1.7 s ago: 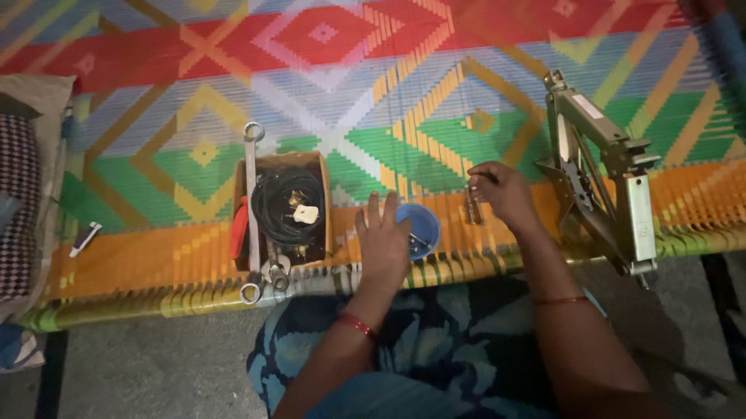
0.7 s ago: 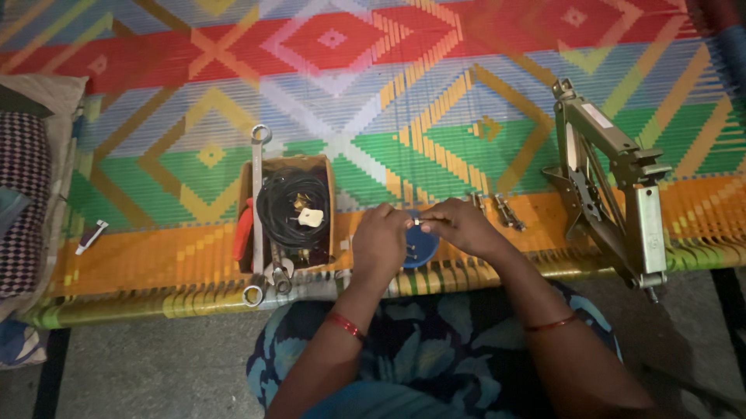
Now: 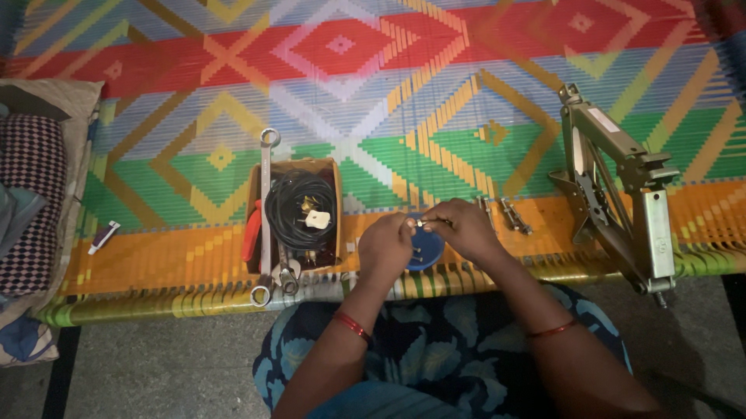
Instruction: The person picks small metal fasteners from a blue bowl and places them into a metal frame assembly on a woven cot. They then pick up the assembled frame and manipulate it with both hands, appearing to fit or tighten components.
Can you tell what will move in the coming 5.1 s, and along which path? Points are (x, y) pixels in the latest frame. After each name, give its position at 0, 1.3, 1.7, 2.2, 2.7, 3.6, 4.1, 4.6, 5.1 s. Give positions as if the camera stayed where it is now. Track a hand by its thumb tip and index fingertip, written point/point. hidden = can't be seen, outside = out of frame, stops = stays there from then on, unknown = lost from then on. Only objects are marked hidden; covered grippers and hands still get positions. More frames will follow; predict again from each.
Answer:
steel bolt with nut: (429, 221) (427, 217) (424, 214) (426, 205) (421, 209) (423, 212) (420, 212) (424, 208) (428, 201)
left hand: (410, 221)/(406, 227) (418, 223)/(415, 211) (410, 217)/(412, 209) (402, 212)/(406, 203) (407, 214)/(408, 206) (409, 215)/(412, 207) (406, 213)/(411, 208) (411, 212)/(416, 211) (417, 217)/(423, 213)
right hand: (426, 225)/(427, 219) (426, 222)/(424, 213) (428, 219)/(427, 211) (430, 209)/(429, 209) (422, 216)/(423, 214) (423, 216)/(424, 214) (423, 215)/(424, 214) (427, 212)/(429, 209) (432, 208)/(430, 192)

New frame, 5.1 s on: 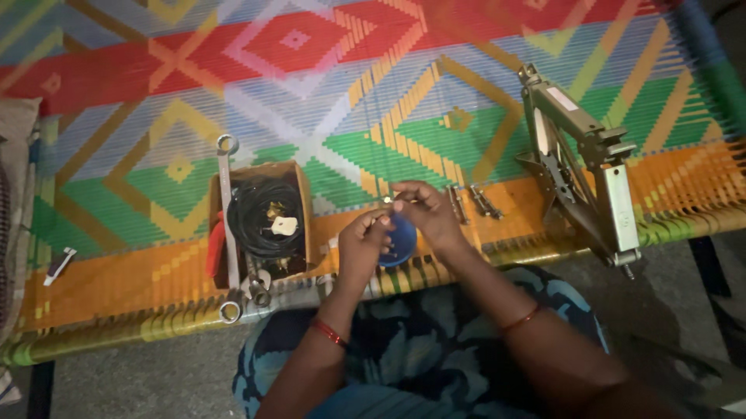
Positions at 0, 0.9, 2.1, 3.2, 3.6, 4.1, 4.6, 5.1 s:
steel bolt with nut: (395, 199) (390, 214) (390, 208) (384, 209) (379, 208) (367, 206) stops
left hand: (386, 216)/(392, 211) (379, 217)/(389, 214) (381, 214)/(390, 211) (377, 216)/(384, 212) (372, 214)/(380, 212) (362, 210)/(371, 211) (362, 208)/(372, 209) (368, 209)/(377, 212)
right hand: (400, 206)/(396, 190) (386, 222)/(376, 198) (394, 211)/(385, 199) (403, 210)/(400, 204) (400, 215)/(394, 210) (392, 220)/(380, 206) (394, 209)/(380, 203) (394, 207)/(380, 201)

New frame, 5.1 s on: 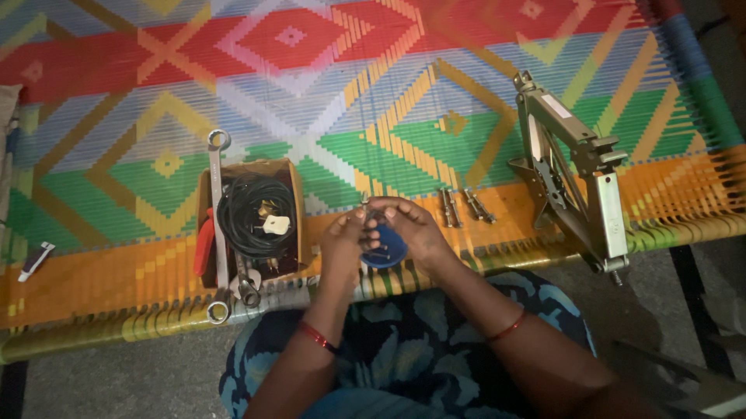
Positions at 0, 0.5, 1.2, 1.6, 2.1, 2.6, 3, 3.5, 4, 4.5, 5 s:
steel bolt with nut: (365, 205) (383, 209) (388, 217) (379, 246) hidden hidden hidden hidden hidden hidden hidden
steel bolt with nut: (445, 208) (445, 208) (445, 208) (445, 208) (445, 208) (445, 208) (445, 208) (442, 207) (440, 201) (401, 230) (389, 220)
small blue bowl: (382, 240) (382, 240) (382, 240) (382, 240) (385, 241) (383, 241) (387, 243) (401, 245) (397, 240) stops
left hand: (361, 212)/(370, 214) (377, 220)/(384, 217) (350, 211)/(357, 203) (357, 214)/(358, 211) (384, 245)/(391, 235) (377, 239)/(390, 224) (370, 225)/(370, 210) (378, 232)/(385, 216) (372, 225)/(375, 205) (382, 226)/(385, 203) (369, 221)/(367, 213)
right hand: (388, 210)/(374, 204) (382, 214)/(375, 205) (387, 223)/(381, 206) (380, 248)/(379, 246) (403, 207)/(400, 200) (453, 182)/(448, 177) (454, 210)/(459, 208) (442, 210)/(460, 211) (444, 201)/(442, 202) (408, 228)/(402, 231) (419, 217)/(411, 211)

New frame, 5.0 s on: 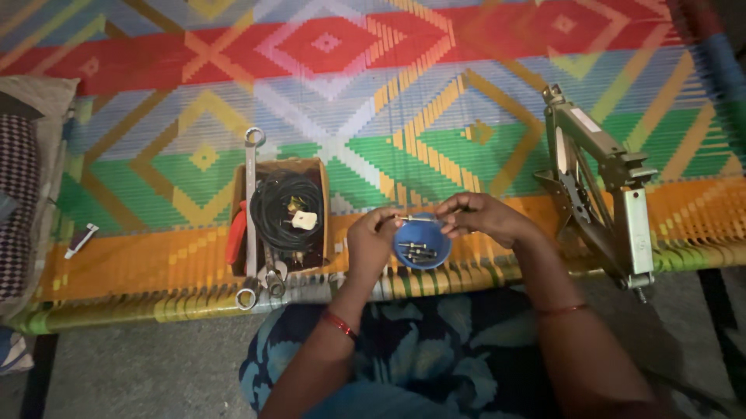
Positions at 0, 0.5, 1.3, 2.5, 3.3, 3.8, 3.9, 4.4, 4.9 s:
steel bolt with nut: (420, 220) (417, 216) (420, 213) (430, 231) (420, 249) (420, 249) (420, 249) hidden hidden
steel bolt with nut: (478, 208) (478, 208) (478, 208) (478, 208) (471, 211) (468, 213) (461, 210) (435, 229) (429, 230)
left hand: (398, 220)/(396, 213) (397, 219)/(398, 213) (398, 220)/(400, 215) (398, 232)/(400, 229) (397, 241)/(405, 216) (398, 242)/(403, 217) (399, 240)/(403, 219) (406, 227)/(407, 206) (408, 233)/(406, 229)
right hand: (448, 220)/(439, 213) (429, 220)/(424, 210) (441, 212)/(437, 202) (427, 231)/(428, 228) (441, 216)/(441, 214) (459, 222)/(474, 208) (460, 223)/(471, 214) (442, 227)/(433, 224) (441, 216)/(433, 218)

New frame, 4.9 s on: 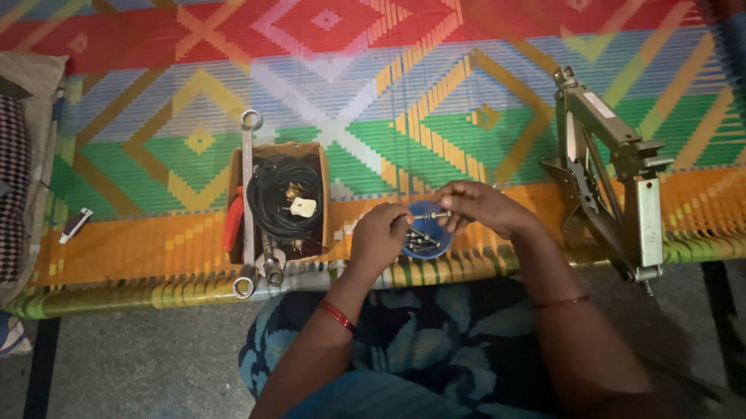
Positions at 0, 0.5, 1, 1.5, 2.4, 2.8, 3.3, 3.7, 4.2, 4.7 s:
steel bolt with nut: (430, 215) (428, 217) (428, 211) (423, 217) (423, 229) (424, 229) (427, 232) (428, 229) (420, 212) (420, 215)
left hand: (409, 218)/(408, 214) (426, 232)/(427, 229) (421, 222)/(424, 224) (428, 227)/(425, 210) (421, 216)/(432, 223) (419, 220)/(432, 227) (423, 223)/(434, 230) (432, 228)/(430, 230) (423, 220)/(422, 217) (418, 224)/(422, 226)
right hand: (443, 201)/(435, 203) (433, 204)/(435, 204) (433, 206)/(426, 197) (430, 204)/(430, 202) (427, 204)/(430, 206) (427, 206)/(429, 206) (425, 204)/(431, 207) (427, 204)/(430, 207) (423, 202)/(423, 205) (423, 216)/(414, 215)

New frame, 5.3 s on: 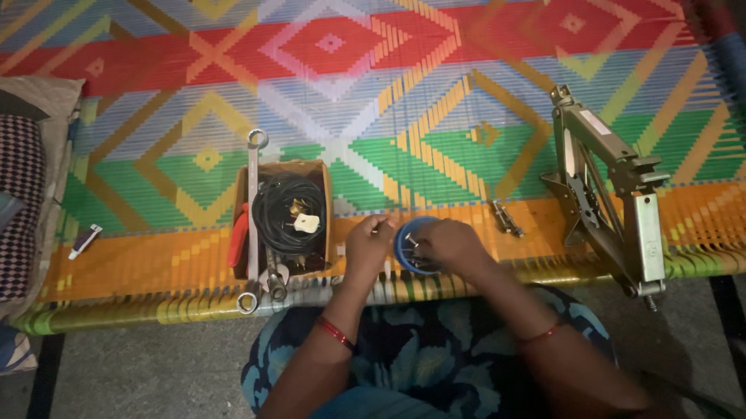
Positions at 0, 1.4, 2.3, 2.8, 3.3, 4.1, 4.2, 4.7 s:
steel bolt with nut: (502, 216) (480, 212) (461, 216) (449, 218) (421, 241) (418, 244) (420, 242) (419, 228)
left hand: (392, 221)/(395, 223) (396, 223)/(400, 223) (399, 223)/(404, 222) (398, 222)/(402, 218) (415, 230)/(419, 215) (410, 224)/(400, 236) (410, 224)/(400, 235) (404, 221)/(403, 238)
right hand: (417, 252)/(415, 240) (476, 214)/(484, 205) (455, 221)/(460, 221) (453, 220)/(449, 224) (430, 238)/(423, 244) (425, 247)/(417, 230) (424, 249)/(420, 231) (436, 222)/(433, 214)

